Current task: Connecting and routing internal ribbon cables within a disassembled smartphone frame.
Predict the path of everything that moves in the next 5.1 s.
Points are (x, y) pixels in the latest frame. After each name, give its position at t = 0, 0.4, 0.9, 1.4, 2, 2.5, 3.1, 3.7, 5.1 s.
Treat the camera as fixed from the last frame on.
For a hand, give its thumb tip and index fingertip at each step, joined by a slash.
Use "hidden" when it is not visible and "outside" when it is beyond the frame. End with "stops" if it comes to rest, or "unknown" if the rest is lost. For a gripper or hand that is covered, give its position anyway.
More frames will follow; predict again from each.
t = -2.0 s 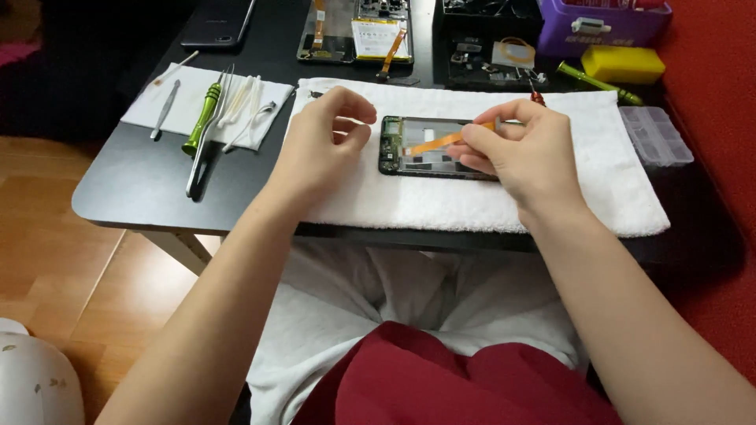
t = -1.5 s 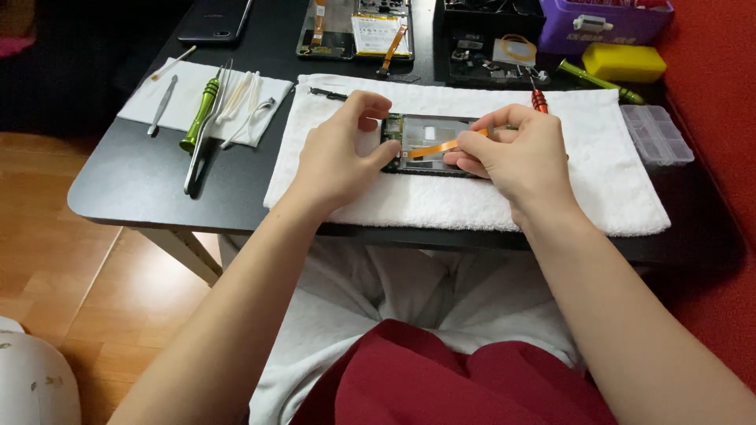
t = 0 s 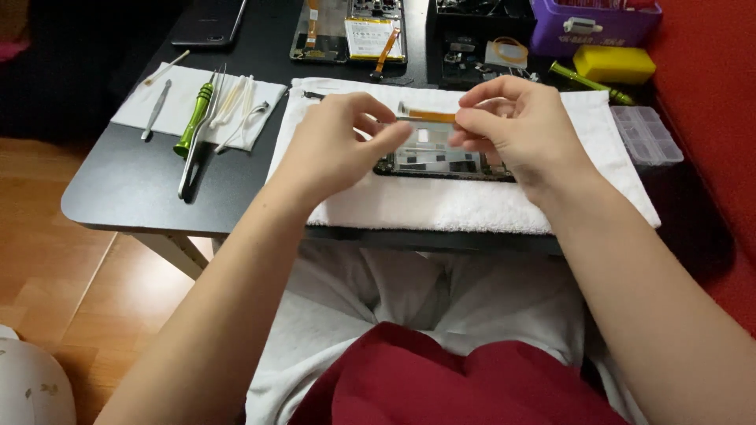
orange ribbon cable: (442, 117) (426, 104) (446, 136) (440, 154) (462, 160) (471, 157) (445, 159) (438, 158) (434, 161)
left hand: (411, 130)/(400, 133) (424, 82)/(421, 101) (442, 139)/(441, 138) (424, 101)/(437, 114) (450, 168)/(473, 161) (463, 185)/(466, 162) (454, 165)/(462, 146) (391, 120)/(404, 92) (384, 145)/(403, 116)
right hand: (455, 116)/(460, 112) (455, 106)/(452, 89) (474, 131)/(479, 137) (479, 143)/(483, 147) (472, 155)/(499, 155) (484, 156)/(493, 159) (480, 166)/(489, 160) (478, 158)/(499, 153) (450, 161)/(496, 149)

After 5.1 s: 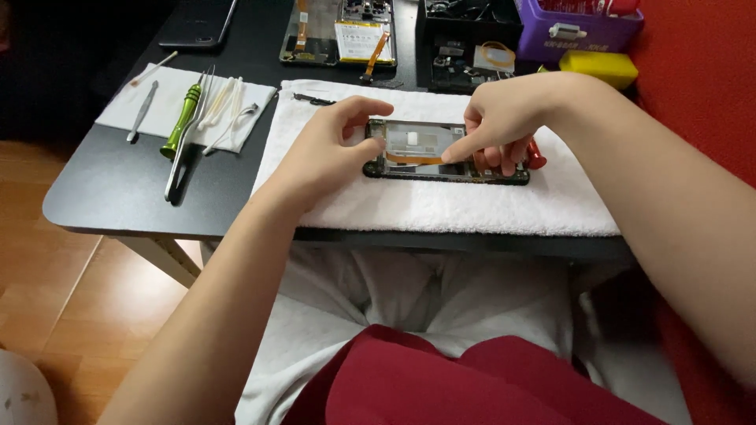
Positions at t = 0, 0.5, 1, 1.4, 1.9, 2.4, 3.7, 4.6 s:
right hand: (440, 161)/(485, 149) (422, 161)/(480, 160) (405, 164)/(484, 169) (395, 164)/(476, 169) (399, 163)/(479, 169) (398, 161)/(477, 171) (393, 173)/(470, 159) (388, 170)/(469, 161)

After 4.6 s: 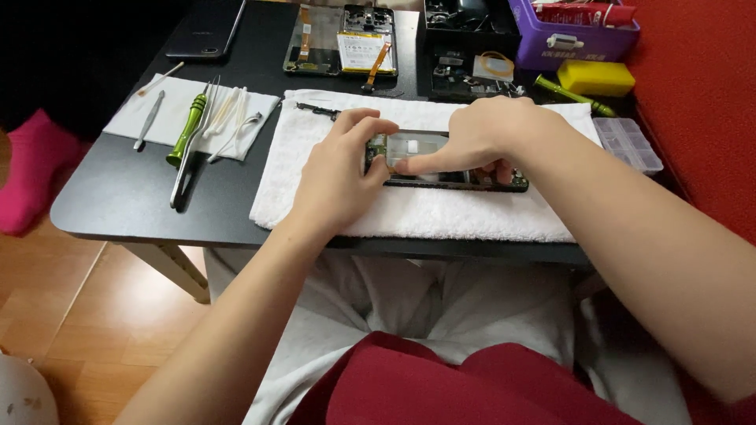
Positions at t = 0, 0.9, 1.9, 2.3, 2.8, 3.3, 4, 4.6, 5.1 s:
left hand: (375, 163)/(393, 129) (376, 165)/(395, 103) (382, 157)/(393, 119) (386, 160)/(391, 111) (379, 165)/(405, 109) (373, 161)/(395, 104) (370, 161)/(386, 95) (376, 162)/(405, 98) (385, 164)/(424, 116)
right hand: (389, 176)/(469, 167) (393, 170)/(468, 164) (391, 160)/(481, 182) (391, 165)/(482, 185) (393, 172)/(474, 166) (392, 169)/(471, 162) (394, 173)/(471, 160) (392, 171)/(471, 161) (399, 169)/(472, 165)

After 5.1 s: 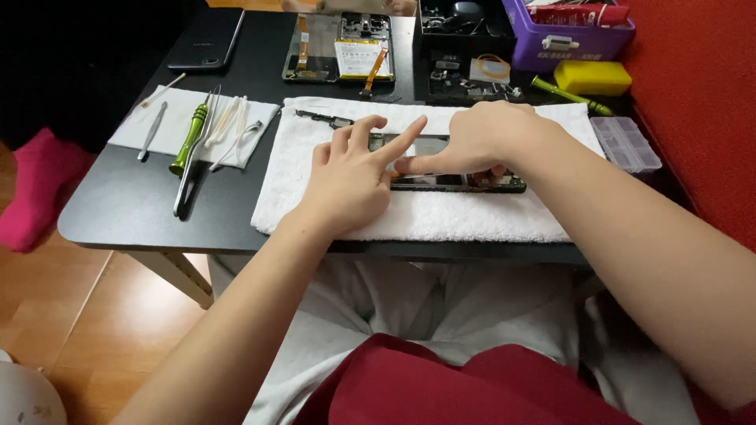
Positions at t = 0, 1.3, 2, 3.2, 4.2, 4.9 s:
left hand: (383, 170)/(421, 121) (375, 166)/(418, 113) (368, 166)/(404, 102) (399, 166)/(404, 84) (413, 172)/(391, 99) (391, 166)/(381, 85)
right hand: (397, 174)/(470, 168) (395, 170)/(468, 162) (394, 176)/(464, 161) (460, 166)/(484, 169) (434, 177)/(479, 171) (463, 167)/(480, 167)

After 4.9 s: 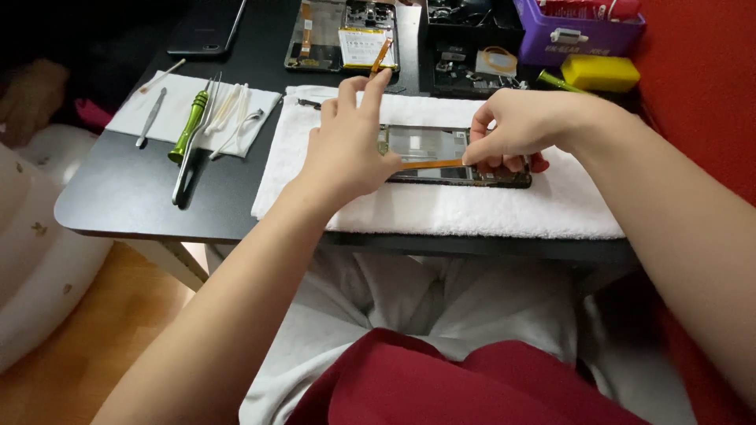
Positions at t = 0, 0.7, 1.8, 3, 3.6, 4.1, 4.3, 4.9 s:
orange ribbon cable with black patch: (380, 58) (380, 58) (380, 58) (380, 58) (380, 58) (385, 56) (391, 33) (432, 79)
left hand: (394, 159)/(386, 75) (392, 168)/(420, 99) (378, 165)/(394, 90) (373, 153)/(432, 103) (378, 85)/(394, 73) (402, 91)/(379, 92) (390, 78)/(382, 86) (400, 87)/(398, 91)
right hand: (468, 161)/(485, 161) (461, 167)/(484, 168) (482, 167)/(487, 162) (470, 163)/(484, 151) (469, 162)/(454, 163) (477, 167)/(448, 171) (479, 162)/(447, 169) (508, 88)/(513, 64)

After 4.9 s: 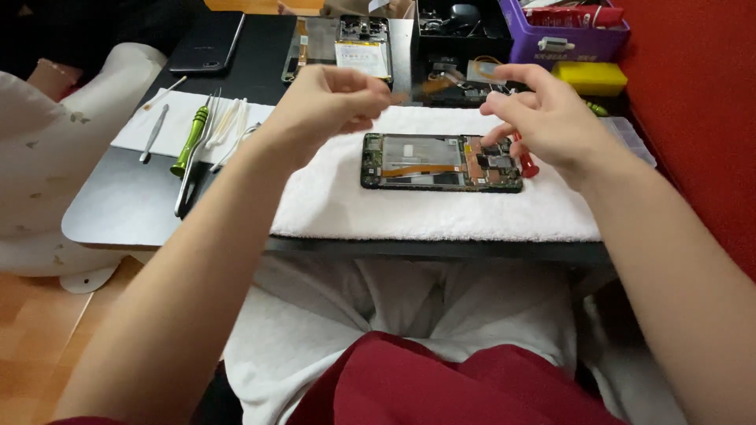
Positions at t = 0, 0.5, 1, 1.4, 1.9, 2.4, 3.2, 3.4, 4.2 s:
orange ribbon cable with black patch: (416, 92) (418, 150) (420, 156) (418, 159) (417, 160) (417, 158) (453, 165) (455, 167) (419, 161)
left hand: (388, 100)/(386, 104) (377, 144)/(378, 146) (382, 152)/(384, 146) (374, 147)/(386, 158) (375, 144)/(385, 153) (378, 149)/(380, 134) (458, 192)/(447, 174) (460, 191)/(449, 173) (452, 199)/(447, 180)
right hand: (490, 98)/(496, 75) (481, 123)/(468, 144) (461, 161)/(461, 155) (465, 159)/(468, 161) (455, 156)/(469, 151) (457, 163)/(466, 155) (462, 156)/(481, 161) stops

